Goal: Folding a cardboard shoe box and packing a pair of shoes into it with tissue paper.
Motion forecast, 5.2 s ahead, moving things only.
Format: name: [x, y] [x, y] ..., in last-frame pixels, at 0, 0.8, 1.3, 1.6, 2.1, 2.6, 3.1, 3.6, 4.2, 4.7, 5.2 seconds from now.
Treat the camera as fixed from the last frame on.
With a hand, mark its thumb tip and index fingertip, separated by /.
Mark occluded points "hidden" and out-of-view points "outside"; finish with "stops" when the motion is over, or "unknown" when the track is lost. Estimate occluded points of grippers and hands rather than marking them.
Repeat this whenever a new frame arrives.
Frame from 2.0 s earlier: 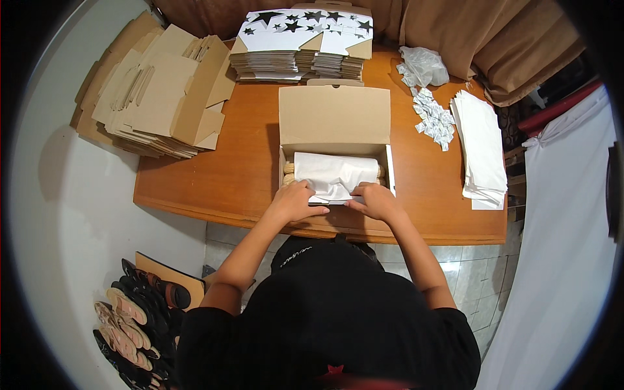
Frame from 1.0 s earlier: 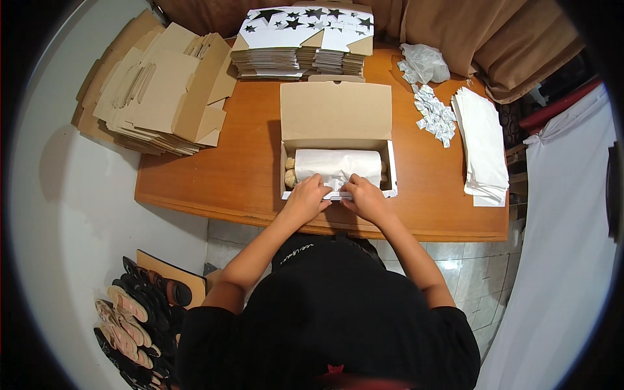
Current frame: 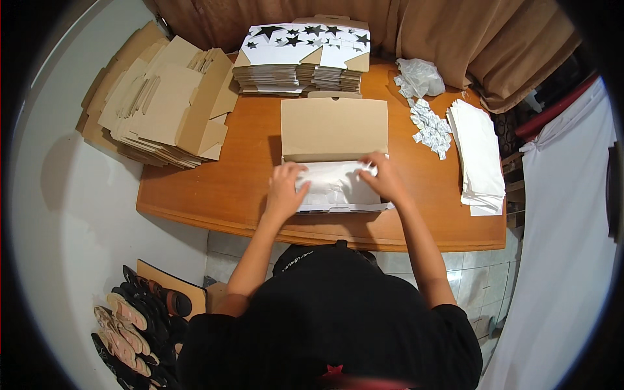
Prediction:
white shoe box with black stars: [335, 168] [340, 157] stops
white tissue paper sheet: [337, 183] [338, 171] [340, 170] [340, 170] [338, 168] [340, 159] [340, 159] hidden hidden hidden hidden
left hand: [308, 183]/[302, 170] [291, 159]/[285, 146] [283, 189]/[286, 181] [281, 191]/[286, 181] [293, 187]/[295, 174] [303, 172]/[302, 150] [317, 175]/[316, 162] [328, 201]/[332, 188] [324, 204]/[333, 190] [322, 205]/[333, 189] [323, 184]/[326, 174]
right hand: [361, 171]/[363, 163] [388, 148]/[389, 137] [318, 184]/[317, 177] [302, 198]/[302, 191] [311, 182]/[312, 175] [393, 126]/[403, 127] [402, 140]/[402, 138] [369, 182]/[380, 176] [366, 184]/[374, 176] [367, 188]/[373, 179] [360, 190]/[363, 184]

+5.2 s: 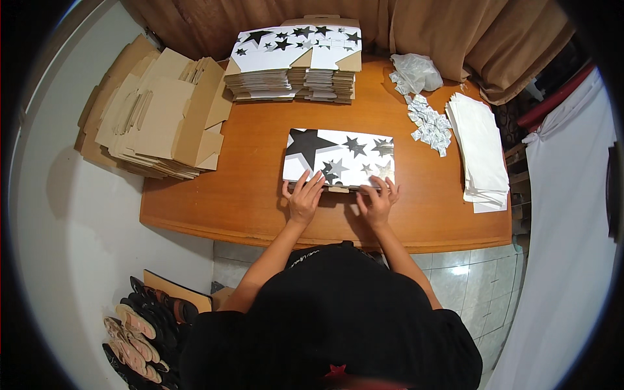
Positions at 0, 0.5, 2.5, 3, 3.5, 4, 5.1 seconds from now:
white shoe box with black stars: [339, 159] [340, 160] [306, 167] [230, 139] hidden hidden hidden
left hand: [321, 189]/[324, 179] [331, 191]/[328, 181] [293, 201]/[288, 193] [210, 201]/[196, 171] unknown
right hand: [359, 194]/[361, 187] [342, 191]/[342, 188] [330, 216]/[336, 181] [256, 198]/[261, 173] [141, 2]/outside unknown

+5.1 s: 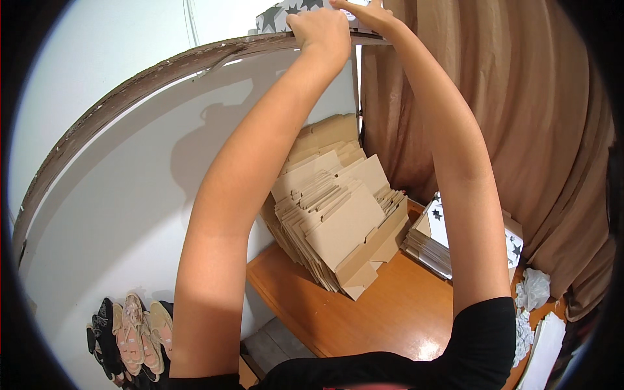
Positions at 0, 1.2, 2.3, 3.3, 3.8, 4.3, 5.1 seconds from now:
white shoe box with black stars: [449, 222] [449, 222] [449, 222] [449, 222] [449, 222] [449, 222] [462, 231]
left hand: [342, 39]/[321, 34] [312, 40]/[314, 43] [309, 41]/[312, 44] [317, 43]/[325, 36] [386, 100]/[389, 88] [435, 260]/[430, 238] [459, 285]/[461, 260]
right hand: [327, 4]/outside [328, 11]/[358, 5] [337, 15]/[342, 1] [354, 10]/[385, 5] [424, 132]/[441, 105] [458, 285]/[476, 269] [499, 253]/[498, 256]

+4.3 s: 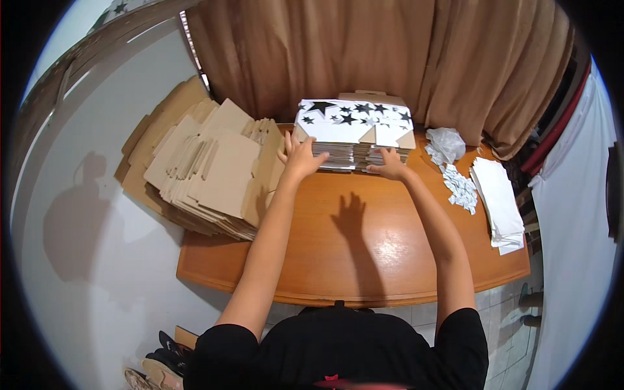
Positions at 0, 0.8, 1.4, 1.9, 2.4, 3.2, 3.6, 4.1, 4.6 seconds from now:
white shoe box with black stars: [354, 120] [363, 112] [377, 98] [410, 164] [405, 225] [368, 261] [417, 276] [456, 245] [432, 245]
left hand: [326, 155]/[311, 140] [367, 170]/[357, 149] [361, 150]/[342, 134] [337, 168]/[329, 164] [334, 201]/[319, 191] [293, 214]/[304, 215] [316, 212]/[330, 208] [329, 189]/[340, 190] [332, 229]/[329, 226]
right hand: [365, 169]/[375, 149] [392, 128]/[392, 132] [394, 124]/[399, 120] [416, 195]/[410, 182] [415, 222]/[412, 216] [410, 263]/[420, 249] [424, 256]/[444, 241] [459, 221]/[462, 222] [444, 228]/[444, 225]

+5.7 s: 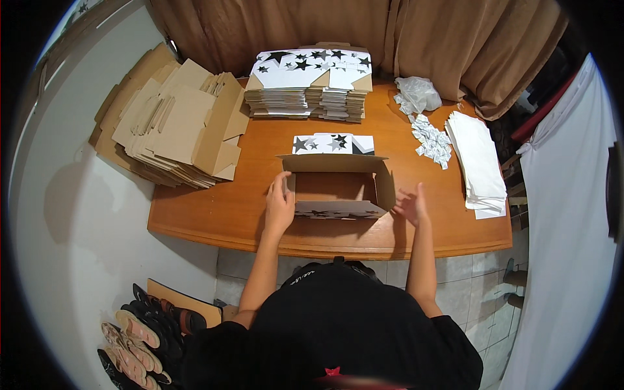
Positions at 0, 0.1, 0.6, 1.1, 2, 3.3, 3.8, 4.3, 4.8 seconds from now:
left hand: [286, 192]/[288, 176] [279, 192]/[287, 180] [298, 201]/[275, 176] [306, 214]/[273, 172] [275, 202]/[261, 184] [323, 227]/[300, 179] [324, 233]/[317, 193] [325, 233]/[316, 191] [271, 196]/[250, 185]
right hand: [419, 181]/[398, 188] [403, 185]/[388, 193] [386, 186]/[377, 187] [392, 187]/[391, 188] [381, 183]/[395, 158] [414, 177]/[418, 170] [365, 191]/[374, 167] [360, 192]/[371, 167] [354, 189]/[372, 160]

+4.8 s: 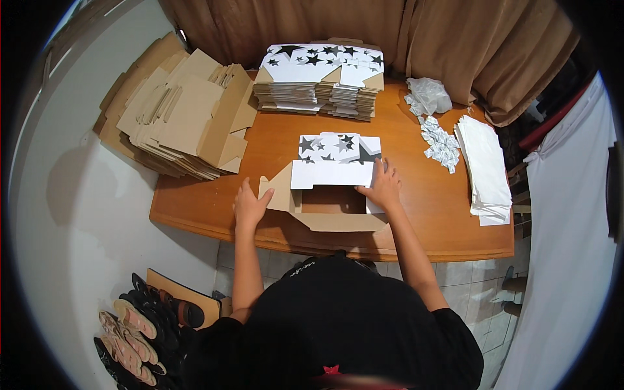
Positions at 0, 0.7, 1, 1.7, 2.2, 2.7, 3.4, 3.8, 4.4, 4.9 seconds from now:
white shoe box with black stars: [336, 187] [337, 187] [337, 187] [339, 182] [340, 181] [339, 179] [355, 140] [371, 156] [385, 159] [389, 160]
left hand: [277, 191]/[256, 178] [326, 219]/[314, 193] [325, 227]/[318, 198] [317, 186]/[306, 173] [319, 191]/[306, 173] [300, 196]/[284, 193] [356, 171]/[321, 144] [395, 210]/[405, 197] [345, 179]/[338, 163] [359, 183]/[347, 162]
right hand: [361, 188]/[380, 160] [360, 187]/[379, 160] [361, 187]/[380, 160] [367, 178]/[382, 163] [363, 190]/[379, 163] [361, 188]/[370, 163] [391, 175]/[400, 157] [418, 176]/[406, 178] [429, 183]/[429, 181] [424, 185]/[431, 178]

